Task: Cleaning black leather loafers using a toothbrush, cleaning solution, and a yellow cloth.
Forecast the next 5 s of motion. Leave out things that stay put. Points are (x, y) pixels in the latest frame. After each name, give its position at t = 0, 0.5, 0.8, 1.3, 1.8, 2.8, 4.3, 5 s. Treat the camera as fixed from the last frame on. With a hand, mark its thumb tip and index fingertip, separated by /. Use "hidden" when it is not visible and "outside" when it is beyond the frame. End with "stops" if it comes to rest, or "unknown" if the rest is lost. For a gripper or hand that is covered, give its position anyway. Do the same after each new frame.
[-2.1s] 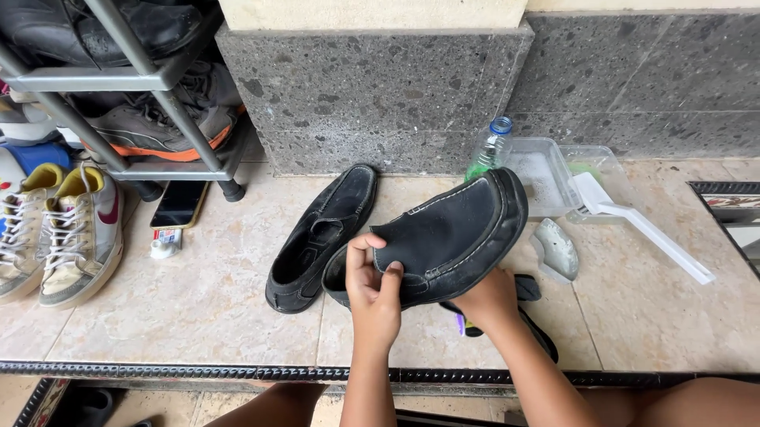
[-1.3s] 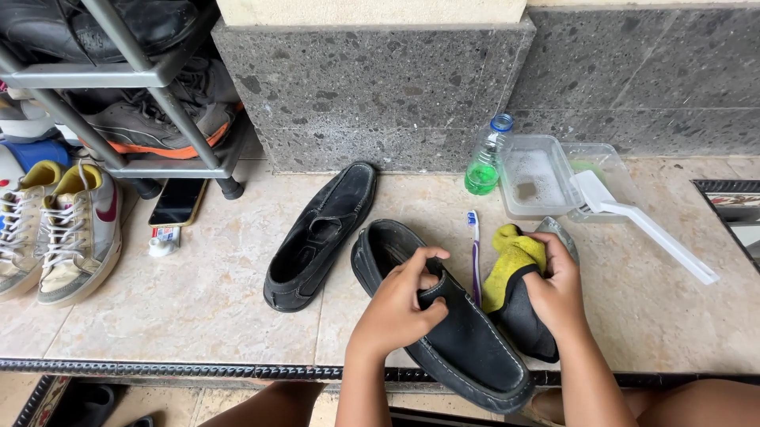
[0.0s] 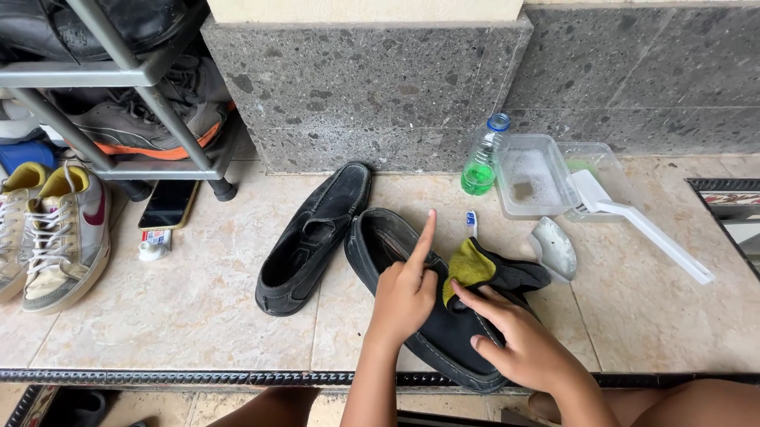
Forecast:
black leather loafer: (435, 306) (438, 318) (419, 310) (419, 311) (414, 307) (411, 304) (398, 302) (404, 301)
left hand: (426, 276)/(433, 214) (427, 281)/(432, 216) (382, 280)/(367, 218) (405, 264)/(403, 248) (411, 268)/(410, 250) (408, 263)/(414, 267) (384, 263)/(391, 256) (390, 260)/(398, 257)
right hand: (478, 338)/(451, 283) (488, 300)/(469, 257) (509, 292)/(508, 238) (455, 308)/(470, 256) (456, 296)/(459, 268) (453, 298)/(467, 305) (425, 249)/(407, 244) (433, 255)/(419, 242)

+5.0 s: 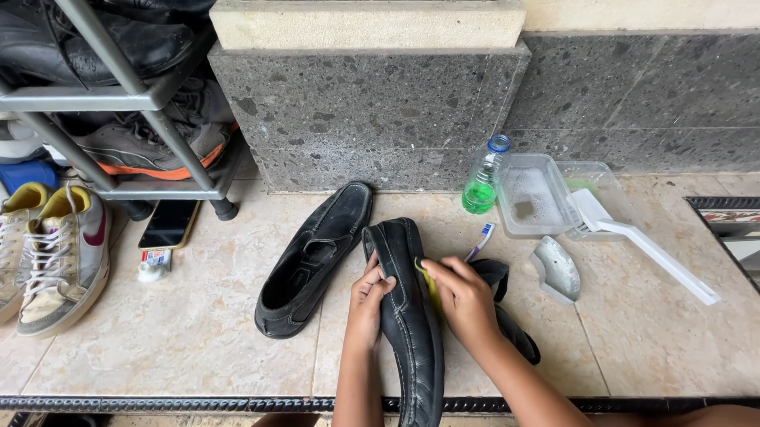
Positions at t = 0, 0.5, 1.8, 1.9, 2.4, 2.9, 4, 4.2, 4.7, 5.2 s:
black leather loafer: (408, 323) (403, 321) (409, 322) (410, 322) (434, 322) (434, 323) (433, 322) (416, 323) (387, 334) (410, 333)
yellow and black cloth: (487, 297) (480, 303) (473, 268) (484, 264) (430, 226) (452, 279) (521, 291) (519, 300) (488, 321) (487, 328)
left hand: (394, 281)/(402, 278) (388, 281)/(393, 287) (394, 284)/(406, 279) (396, 281)/(408, 277) (400, 271)/(431, 284) (395, 270)/(432, 278) (395, 284)/(421, 291) (378, 279)/(373, 300) (350, 281)/(367, 303) (351, 288)/(365, 297)
right hand: (437, 276)/(423, 262) (439, 303)/(426, 295) (460, 271)/(499, 229) (486, 267)/(540, 232) (418, 231)/(430, 186) (468, 294)/(475, 245) (546, 273)/(558, 237) (543, 281)/(555, 243) (485, 311)/(489, 270) (482, 310)/(486, 274)

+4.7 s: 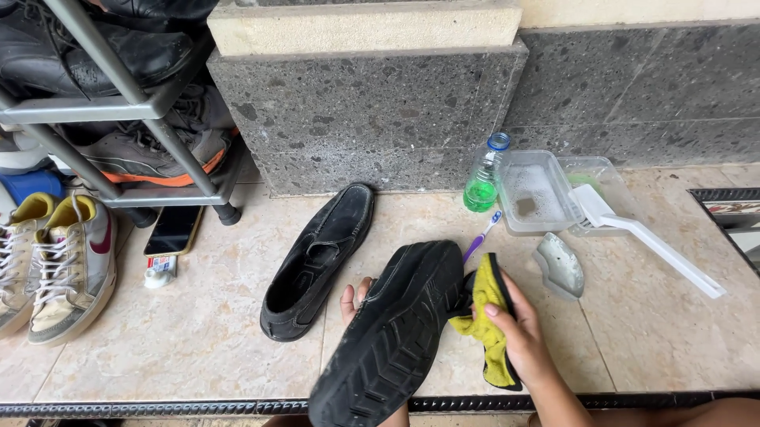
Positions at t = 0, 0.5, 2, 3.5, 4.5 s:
black leather loafer: (389, 332) (412, 331) (424, 337) (433, 325) (438, 322)
left hand: (352, 281)/(369, 302) (353, 287)/(367, 296) (360, 306)/(369, 318) (412, 277)/(420, 287) (414, 278)/(420, 289)
right hand: (486, 308)/(490, 267) (483, 307)/(487, 271) (471, 318)/(466, 281) (466, 289)/(430, 269) (470, 293)/(437, 274)

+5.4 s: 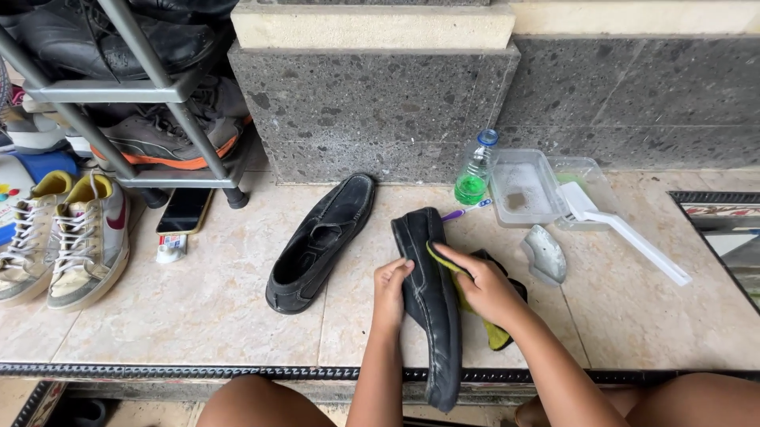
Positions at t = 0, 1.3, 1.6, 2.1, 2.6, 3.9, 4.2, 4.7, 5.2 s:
black leather loafer: (431, 302) (440, 305) (433, 310) (426, 288) stops
yellow and black cloth: (487, 304) (490, 310) (483, 311) (489, 303) (483, 302) (481, 320) (485, 326) (489, 323) (496, 332)
left hand: (414, 259)/(421, 262) (420, 270)/(405, 292) (426, 258)/(406, 277) (427, 240)/(400, 254) (423, 243)/(400, 256) (428, 265)/(415, 244) stops
right hand: (460, 277)/(430, 249) (476, 298)/(441, 306) (467, 285)/(435, 256) (475, 295)/(439, 276) (474, 305)/(441, 307) (461, 316)/(444, 304) (461, 319)/(452, 320) (464, 306)/(452, 302) (472, 336)/(456, 331)

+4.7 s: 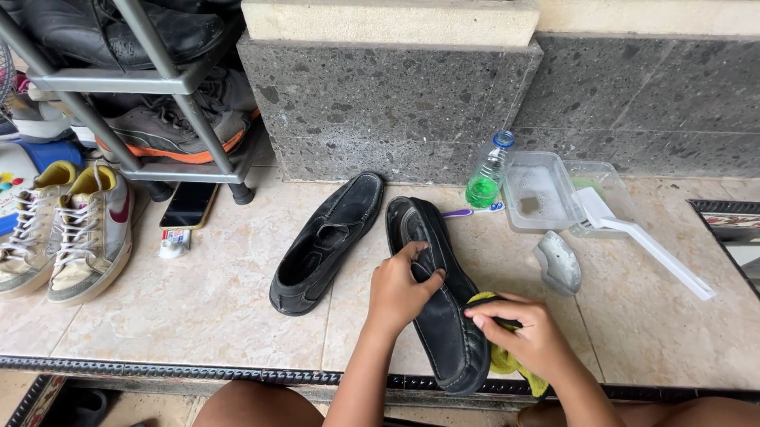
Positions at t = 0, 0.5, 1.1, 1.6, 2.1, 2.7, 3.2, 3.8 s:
black leather loafer: (441, 294) (442, 294) (436, 295) (439, 297) (441, 307) (440, 315) (451, 314) (453, 312)
yellow and black cloth: (505, 338) (512, 349) (496, 341) (494, 340) (491, 331) (504, 337) (505, 333) (503, 320)
left hand: (442, 273)/(428, 249) (444, 275)/(431, 249) (436, 274)/(431, 250) (431, 264)/(432, 243) (439, 268)/(432, 287) (431, 265)/(426, 291) (433, 268)/(436, 289) (436, 270)/(438, 292)
right hand: (478, 319)/(464, 313) (486, 351)/(469, 345) (473, 343)/(454, 344) (478, 315)/(456, 308) (471, 298)/(448, 278) (482, 294)/(457, 283) (469, 270)/(449, 257) (460, 254)/(449, 244)

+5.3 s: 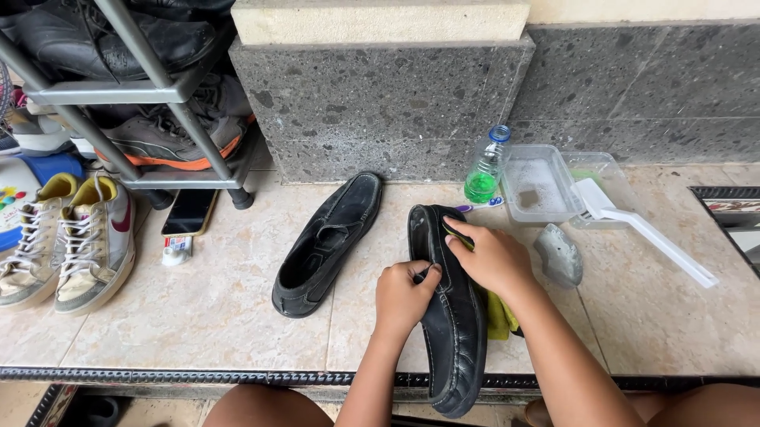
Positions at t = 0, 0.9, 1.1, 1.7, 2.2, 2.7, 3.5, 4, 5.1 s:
yellow and black cloth: (499, 311) (505, 332) (508, 350) (499, 331) (507, 347) (498, 327) (500, 334) (504, 344) (504, 337)
right hand: (455, 241)/(444, 224) (459, 266)/(448, 260) (464, 286)/(451, 277) (456, 254)/(444, 242) (462, 287)/(451, 283) (458, 255)/(443, 245) (456, 262)/(443, 252) (461, 278)/(447, 269) (458, 270)/(444, 260)

